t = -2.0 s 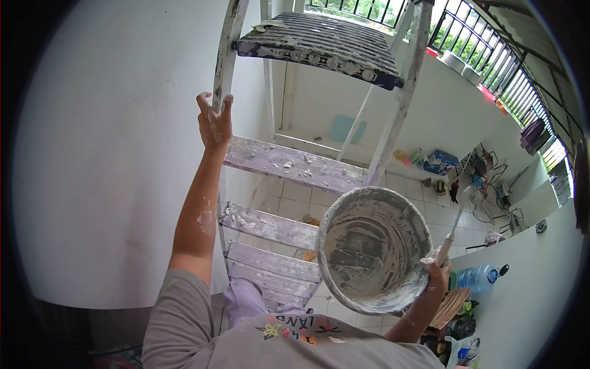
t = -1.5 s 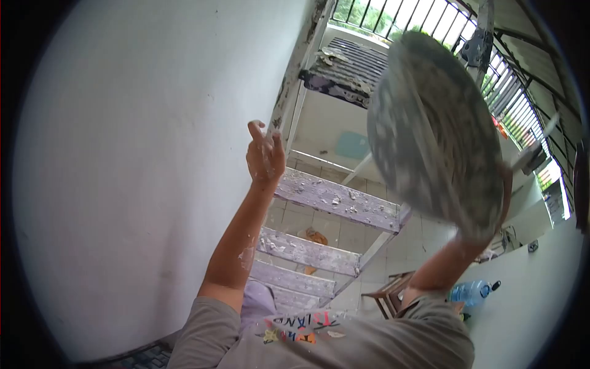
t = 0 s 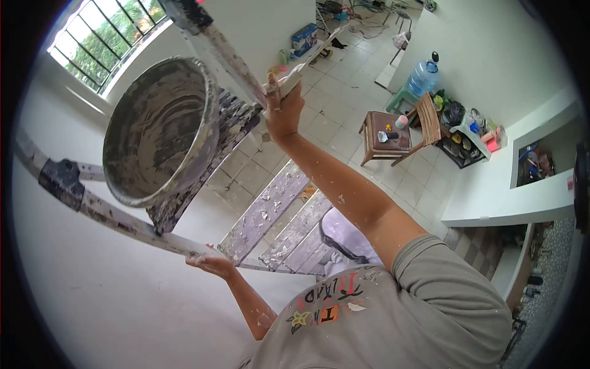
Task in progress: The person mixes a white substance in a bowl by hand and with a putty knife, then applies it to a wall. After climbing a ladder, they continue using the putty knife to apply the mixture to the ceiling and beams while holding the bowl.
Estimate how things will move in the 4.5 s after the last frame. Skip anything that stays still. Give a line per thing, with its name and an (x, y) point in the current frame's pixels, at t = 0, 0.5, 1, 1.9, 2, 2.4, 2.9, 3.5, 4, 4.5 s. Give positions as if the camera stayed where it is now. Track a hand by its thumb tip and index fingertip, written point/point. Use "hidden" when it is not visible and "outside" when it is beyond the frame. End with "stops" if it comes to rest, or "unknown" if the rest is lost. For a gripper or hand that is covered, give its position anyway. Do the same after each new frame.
putty knife: (306, 65) (302, 64) (295, 73) (326, 73) (349, 81) hidden hidden hidden hidden hidden
left hand: (195, 261)/(193, 250) (143, 271)/(141, 246) (127, 248)/(133, 244) (124, 234)/(135, 230) (122, 235)/(132, 231) (119, 236)/(138, 235) (134, 231)/(140, 233) (145, 226)/(150, 228) (149, 224)/(154, 226) (148, 226)/(147, 230)
right hand: (266, 79)/(283, 77) (270, 84)/(283, 80) (265, 92)/(273, 91) (338, 113)/(344, 112) (352, 118)/(356, 120) unknown

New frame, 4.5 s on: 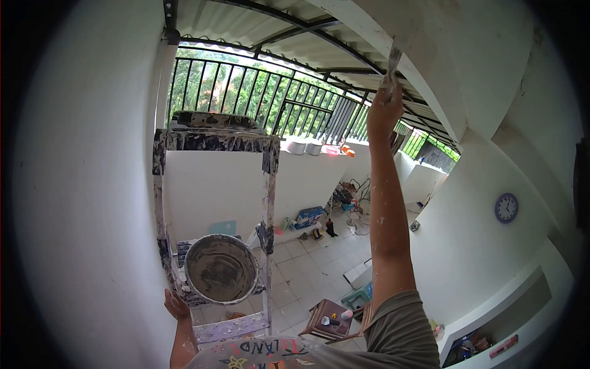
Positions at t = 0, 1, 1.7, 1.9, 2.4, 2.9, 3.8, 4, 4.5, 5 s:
putty knife: (391, 68) (251, 291) (305, 293) (313, 294) (290, 298) (294, 304) (291, 282) (288, 287) (297, 291) (272, 289)
left hand: (173, 291)/(165, 289) (173, 289)/(172, 289) (171, 296)/(177, 300) stops
right hand: (383, 82)/(390, 76) (260, 314)/(275, 286) (300, 310)/(317, 294) (305, 309)/(321, 295) (286, 312)/(304, 296) (290, 319)/(307, 304) (291, 302)/(305, 285) (289, 305)/(304, 287) (295, 307)/(308, 293) (277, 311)/(287, 294)

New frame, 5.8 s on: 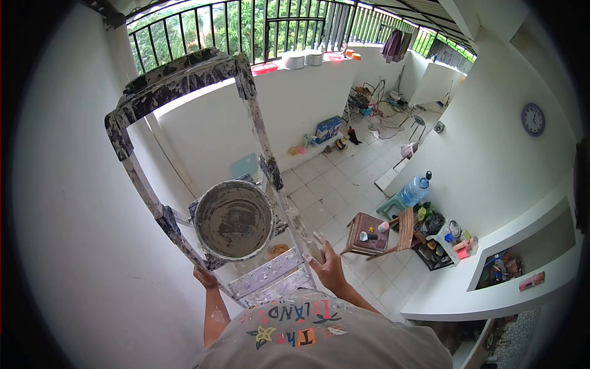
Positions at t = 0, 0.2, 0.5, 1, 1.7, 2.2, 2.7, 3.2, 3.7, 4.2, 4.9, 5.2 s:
putty knife: (305, 235) (308, 233) (317, 232) (315, 231) (314, 234) (312, 234) (311, 234) (310, 231) (403, 70) outside outside outside
right hand: (310, 259)/(318, 237) (313, 256)/(321, 236) (319, 255)/(326, 238) (320, 253)/(328, 234) (319, 260)/(327, 234) (319, 260)/(326, 235) (320, 260)/(326, 235) (317, 258)/(325, 233) (380, 99)/(408, 75) outside outside outside

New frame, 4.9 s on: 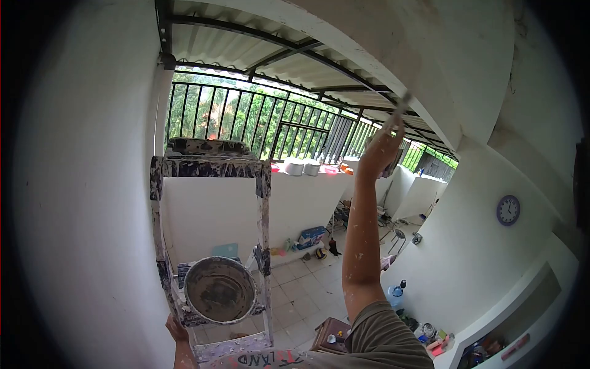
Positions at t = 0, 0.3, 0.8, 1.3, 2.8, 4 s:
putty knife: (400, 111) (436, 114) (383, 59) (334, 96) (374, 69) (348, 83)
right hand: (387, 124)/(399, 119) (411, 113)/(428, 116) (360, 74)/(379, 65) (329, 115)/(338, 103) (368, 84)/(375, 77) (340, 102)/(353, 90)

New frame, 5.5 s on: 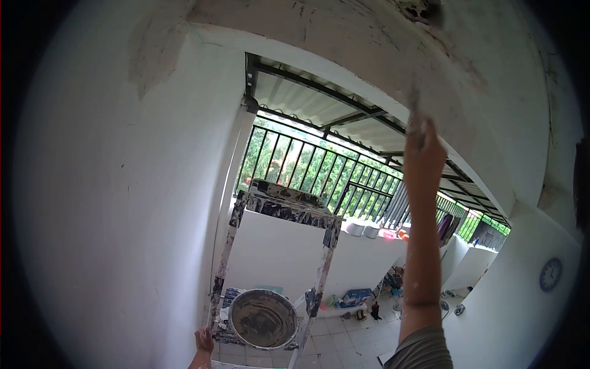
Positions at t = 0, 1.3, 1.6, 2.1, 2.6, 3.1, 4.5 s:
putty knife: (415, 111) (380, 39) (340, 41) (340, 2) outside (301, 20) (291, 344)
right hand: (413, 120)/(420, 111) (374, 53)/(389, 45) (337, 54)/(347, 49) (333, 12)/(344, 14) outside/(322, 3) (284, 37)/(302, 30) (293, 357)/(295, 352)

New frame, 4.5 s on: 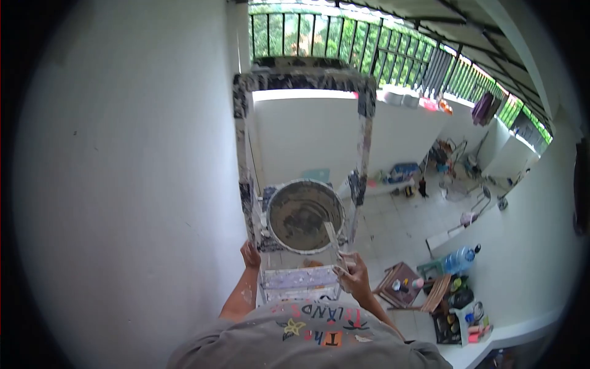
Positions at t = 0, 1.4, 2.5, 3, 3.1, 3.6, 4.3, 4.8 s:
putty knife: (336, 247) (330, 234) (356, 275) (334, 238) (334, 241) (358, 275) (341, 253) (367, 229)
left hand: (253, 244)/(252, 240) (290, 202)/(274, 184) (288, 196)/(273, 179) (288, 197)/(276, 181) (289, 197)/(277, 181) (285, 197)/(273, 183) stops
right hand: (338, 264)/(341, 256) (329, 257)/(336, 239) (355, 288)/(363, 279) (345, 248)/(343, 251) (345, 250)/(346, 253) (364, 282)/(365, 282) (357, 257)/(356, 251) (378, 230)/(377, 228)

